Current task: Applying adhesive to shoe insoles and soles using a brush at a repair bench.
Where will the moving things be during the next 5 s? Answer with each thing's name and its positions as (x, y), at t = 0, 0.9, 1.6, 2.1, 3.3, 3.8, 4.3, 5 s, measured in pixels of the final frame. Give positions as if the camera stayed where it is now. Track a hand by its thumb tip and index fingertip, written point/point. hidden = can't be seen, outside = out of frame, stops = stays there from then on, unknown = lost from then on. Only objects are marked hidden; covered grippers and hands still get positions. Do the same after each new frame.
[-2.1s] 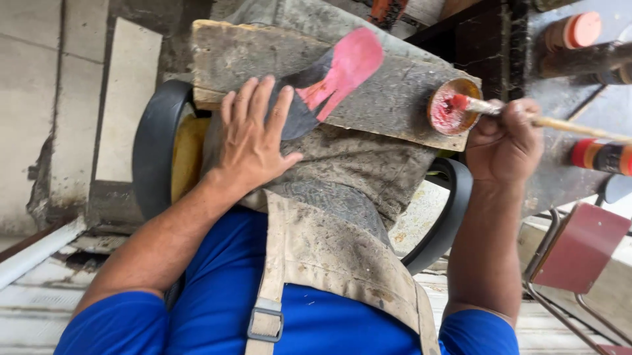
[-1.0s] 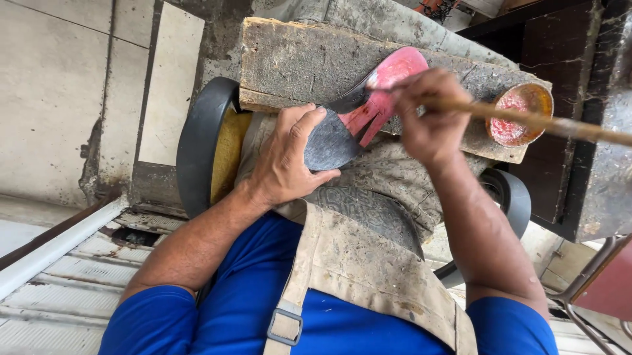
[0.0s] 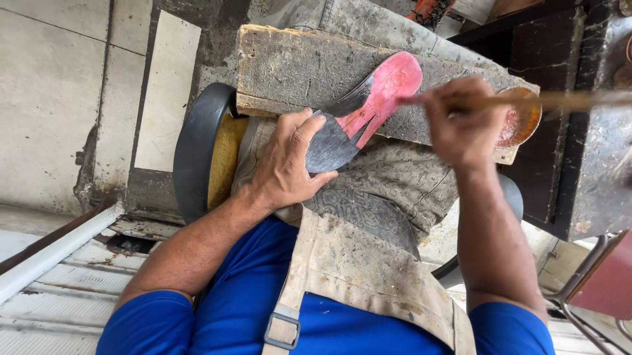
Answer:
long wooden-handled brush: (523, 101) (520, 106) (529, 94) (491, 146) (535, 64) (548, 90) (448, 153) (461, 112)
pink and black insole: (359, 112) (361, 111) (361, 114) (363, 111) (362, 112) (364, 112) (363, 98) (361, 111)
right hand: (430, 87)/(446, 92) (422, 94)/(442, 95) (435, 85)/(454, 88) (385, 133)/(406, 134) (443, 39)/(463, 45) (452, 71)/(475, 76) (351, 118)/(369, 117) (380, 94)/(391, 100)

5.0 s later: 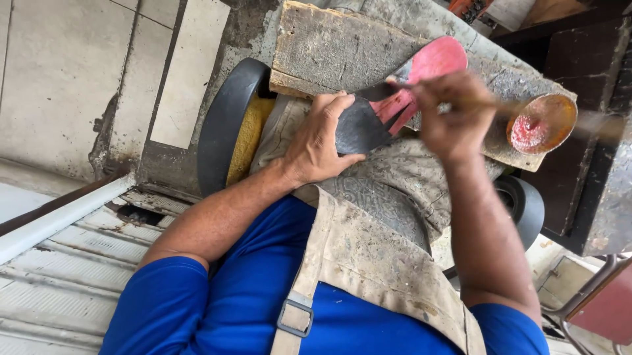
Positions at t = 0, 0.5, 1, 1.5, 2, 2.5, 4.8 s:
long wooden-handled brush: (504, 106) (587, 63) (531, 96) (571, 150) (495, 161) (468, 192) (559, 197)
pink and black insole: (395, 99) (399, 99) (401, 98) (387, 107) (390, 117) (378, 133) hidden
left hand: (363, 160)/(348, 97) (364, 161)/(350, 98) (364, 155)/(357, 98) (364, 150)/(345, 26) (351, 81)/(414, 108) (347, 101)/(401, 140) unknown
right hand: (420, 82)/(431, 88) (487, 26)/(508, 34) (441, 108)/(455, 109) (502, 141)/(527, 139) (417, 145)/(442, 140) (382, 161)/(393, 173) (564, 208)/(565, 178)

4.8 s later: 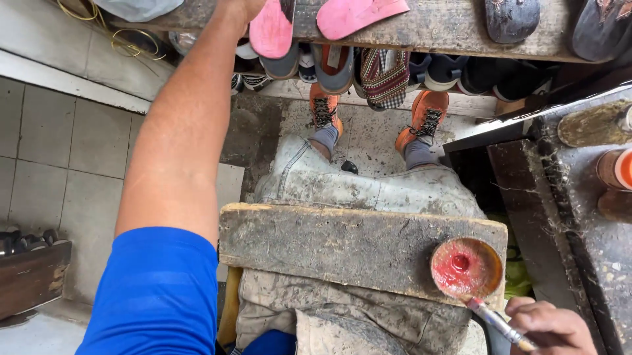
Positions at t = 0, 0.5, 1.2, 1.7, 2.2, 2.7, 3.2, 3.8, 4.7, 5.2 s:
long wooden-handled brush: (523, 343) (502, 343) outside outside outside outside outside outside (577, 333) outside
round adhesive bowl: (466, 268) (466, 268) (466, 268) (466, 268) (466, 268) (466, 268) (466, 268) (466, 268) (467, 264) (387, 269)
pink slotted insole piece: (359, 13) (374, 8) (359, 87) (331, 240) (346, 256) (347, 257) (339, 238) (350, 247) (323, 244) (323, 244)
right hand: outside/(522, 318) (499, 354)/(503, 347) outside/(501, 351) outside/(494, 353) outside/(496, 346) outside/(497, 346) outside/(499, 344) outside/(513, 341) (486, 277)/(491, 285) outside

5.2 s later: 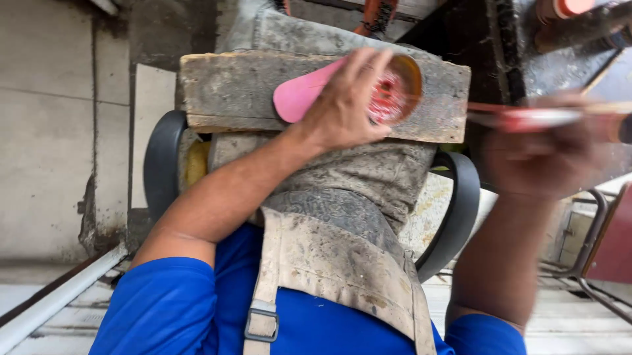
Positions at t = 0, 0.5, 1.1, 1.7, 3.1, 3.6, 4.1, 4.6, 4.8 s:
long wooden-handled brush: (583, 116) (449, 83) (429, 51) (417, 53) (410, 45) (421, 37) (397, 0) (420, 43) (406, 50)
round adhesive bowl: (391, 90) (214, 61) (219, 69) stops
pink slotted insole piece: (304, 95) (304, 95) (304, 95) (309, 91) (297, 90) (296, 87) (294, 85) (288, 82) (286, 82)
left hand: (389, 123)/(388, 49) (240, 95)/(164, 42) (278, 131)/(249, 94) (288, 121)/(274, 97) (290, 122)/(258, 87) (289, 122)/(261, 88) stops
right hand: (556, 119)/(549, 121) (387, 80)/(403, 77) (356, 63)/(368, 53) (339, 56)/(354, 59) (353, 53)/(365, 50) (357, 43)/(373, 42) (360, 16)/(376, 9) (363, 47)/(376, 48) (342, 55)/(360, 59)

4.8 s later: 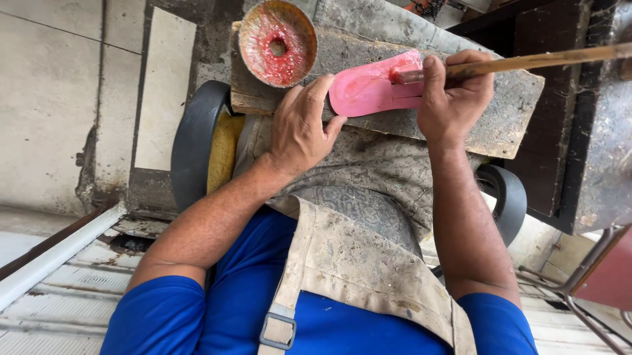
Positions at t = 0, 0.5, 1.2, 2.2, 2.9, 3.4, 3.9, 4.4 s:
long wooden-handled brush: (509, 64) (495, 78) (427, 55) (468, 56) (520, 60) (487, 49) (435, 27) (475, 69)
pink slotted insole piece: (376, 85) (363, 85) (339, 92) (339, 92) (363, 91) (356, 93) (352, 98) (361, 95)
left hand: (344, 114)/(329, 77) (343, 115)/(327, 77) (339, 118)/(317, 77) (325, 116)/(318, 81) (327, 114)/(323, 83) (326, 116)/(322, 85) (320, 117)/(318, 87) (326, 118)/(323, 87)
right hand: (429, 55)/(447, 63) (429, 58)/(445, 68) (346, 87)/(365, 80) (400, 90)/(400, 85) (463, 36)/(482, 48) (421, 46)/(441, 49) (383, 68)/(391, 60) (391, 88)/(405, 84)

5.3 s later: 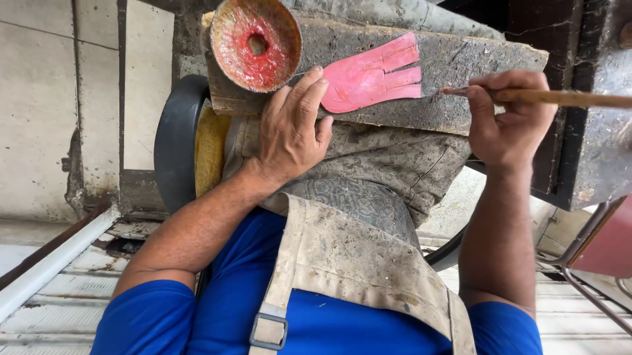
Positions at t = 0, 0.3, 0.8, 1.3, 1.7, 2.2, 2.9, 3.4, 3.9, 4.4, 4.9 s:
long wooden-handled brush: (543, 97) (537, 96) (452, 60) (524, 44) (504, 156) (474, 90) (393, 4) (525, 85) (543, 82) (546, 40) (522, 14)
round adhesive bowl: (256, 43) (256, 43) (256, 43) (256, 43) (256, 43) (256, 43) (276, 48) (267, 47) stops
pink slotted insole piece: (369, 76) (369, 74) (351, 80) (368, 76) (379, 75) (365, 88) (365, 88) (365, 88) (377, 78) stops
left hand: (326, 108)/(323, 81) (325, 108)/(321, 82) (315, 109)/(315, 86) (323, 110)/(324, 88) (333, 111)/(329, 84) (315, 121)/(271, 86) (302, 88)/(239, 17) (309, 111)/(210, 2) (352, 138)/(344, 103) (344, 133)/(349, 97) (341, 133)/(348, 99)
right hand: (469, 82)/(490, 83) (473, 70)/(491, 84) (367, 61)/(389, 59) (444, 59)/(460, 53) (436, 80)/(446, 94) (408, 75)/(432, 70) (288, 37)/(302, 32) (449, 74)/(469, 77) (464, 56)/(485, 62) (454, 22)/(473, 27) (441, 42)/(462, 38)

